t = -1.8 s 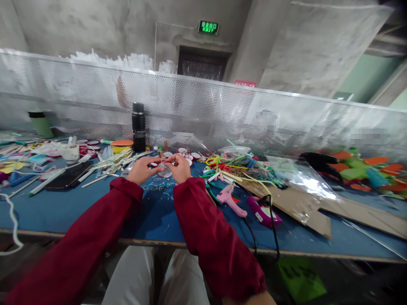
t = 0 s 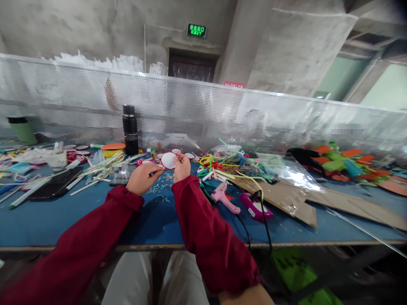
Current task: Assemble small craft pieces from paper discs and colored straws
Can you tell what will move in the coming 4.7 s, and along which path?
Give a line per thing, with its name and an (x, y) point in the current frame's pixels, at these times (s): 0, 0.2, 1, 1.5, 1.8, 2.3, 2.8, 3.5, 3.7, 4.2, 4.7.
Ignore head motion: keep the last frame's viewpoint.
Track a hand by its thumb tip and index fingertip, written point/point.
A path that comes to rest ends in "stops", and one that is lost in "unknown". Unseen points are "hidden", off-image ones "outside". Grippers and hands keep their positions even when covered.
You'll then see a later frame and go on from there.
white paper disc with red rim: (169, 160) (169, 161) (157, 173) (156, 173) (159, 168) (167, 163) (167, 163) (157, 172) (156, 173) stops
left hand: (163, 171)/(167, 172) (164, 173)/(168, 172) (146, 158)/(148, 154) (145, 158)/(148, 156) (149, 163)/(154, 161) (160, 169)/(161, 158) (156, 165)/(157, 160) (154, 162)/(156, 162) (154, 163)/(155, 163) (154, 164)/(154, 166) (155, 164)/(156, 163)
right hand: (174, 157)/(176, 154) (175, 157)/(177, 154) (159, 167)/(163, 163) (158, 167)/(163, 163) (163, 162)/(169, 161) (173, 158)/(178, 159) (173, 157)/(178, 158) (159, 165)/(162, 162) (158, 165)/(158, 164) stops

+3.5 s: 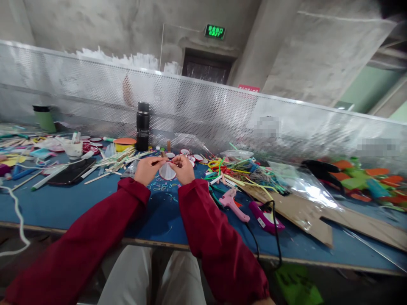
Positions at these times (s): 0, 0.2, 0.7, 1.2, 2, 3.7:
white paper disc with red rim: (168, 170) (166, 171) (165, 172) (165, 172) (173, 160) (175, 167)
left hand: (165, 161)/(167, 161) (165, 162)/(165, 162) (165, 162)/(164, 164) (167, 162)/(167, 162) (172, 171)/(171, 156) (174, 169)/(173, 168)

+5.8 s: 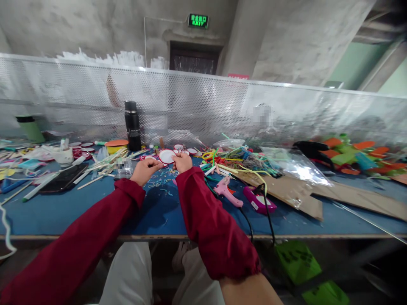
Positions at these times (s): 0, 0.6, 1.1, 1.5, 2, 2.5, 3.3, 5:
white paper disc with red rim: (167, 156) (166, 157) (160, 161) (156, 167) (156, 166) (157, 167) (181, 152) (166, 165)
left hand: (163, 165)/(162, 166) (164, 165)/(162, 167) (152, 163)/(159, 163) (151, 161)/(156, 158) (149, 160)/(155, 158) (155, 155)/(157, 157) (154, 167)/(155, 166) (160, 156)/(158, 157)
right hand: (171, 156)/(172, 155) (170, 156)/(171, 156) (162, 158)/(166, 157) (156, 164)/(162, 162) (158, 163)/(163, 161) (159, 163)/(162, 162) (186, 148)/(186, 148) (168, 160)/(171, 161)

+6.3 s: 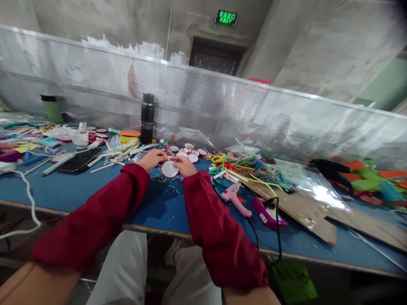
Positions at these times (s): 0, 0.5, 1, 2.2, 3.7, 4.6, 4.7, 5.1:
white paper disc with red rim: (170, 169) (170, 164) (171, 169) (176, 164) (174, 160) (175, 155) (175, 154) (186, 150)
left hand: (169, 159)/(166, 160) (168, 162)/(166, 162) (169, 159)/(167, 161) (170, 153)/(173, 149) (172, 157)/(173, 152) (173, 156)/(167, 162) (173, 155)/(167, 161) (178, 157)/(177, 159)
right hand: (173, 165)/(170, 160) (171, 161)/(170, 158) (170, 162)/(169, 160) (178, 159)/(175, 155) (177, 156)/(175, 159) (180, 151)/(177, 153) unknown

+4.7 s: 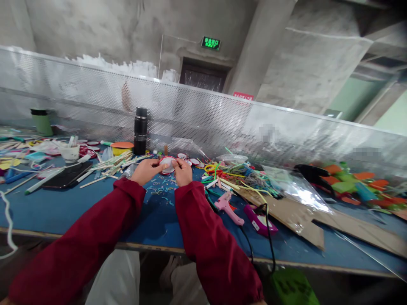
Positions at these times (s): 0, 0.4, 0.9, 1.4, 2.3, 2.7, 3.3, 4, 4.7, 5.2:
white paper disc with red rim: (167, 164) (178, 161) (178, 161) (169, 164) (163, 170) (165, 166) (165, 168) (162, 173) (168, 168) (166, 168)
left hand: (166, 165)/(160, 172) (170, 168)/(170, 170) (173, 172)/(169, 168) (163, 161)/(164, 160) (155, 154)/(159, 152) (159, 158)/(163, 157) (164, 161)/(164, 157) (162, 164)/(161, 165) (169, 177)/(170, 165) (165, 168)/(164, 171)

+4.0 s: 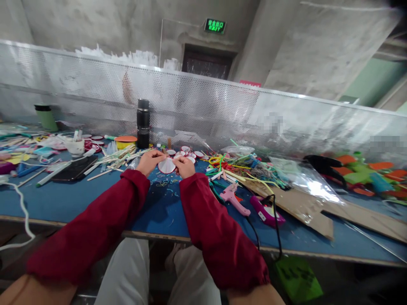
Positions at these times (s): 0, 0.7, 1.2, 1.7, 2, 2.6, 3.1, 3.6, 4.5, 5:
left hand: (166, 157)/(165, 158) (174, 169)/(175, 158) (170, 161)/(169, 164) (166, 161)/(171, 154) (167, 158)/(168, 157) (165, 158)/(166, 159) (165, 158)/(164, 160) (165, 159)/(164, 161) (166, 158)/(168, 156) (168, 160)/(168, 159)
right hand: (172, 159)/(172, 163) (179, 158)/(179, 157) (178, 154)/(174, 165) unknown

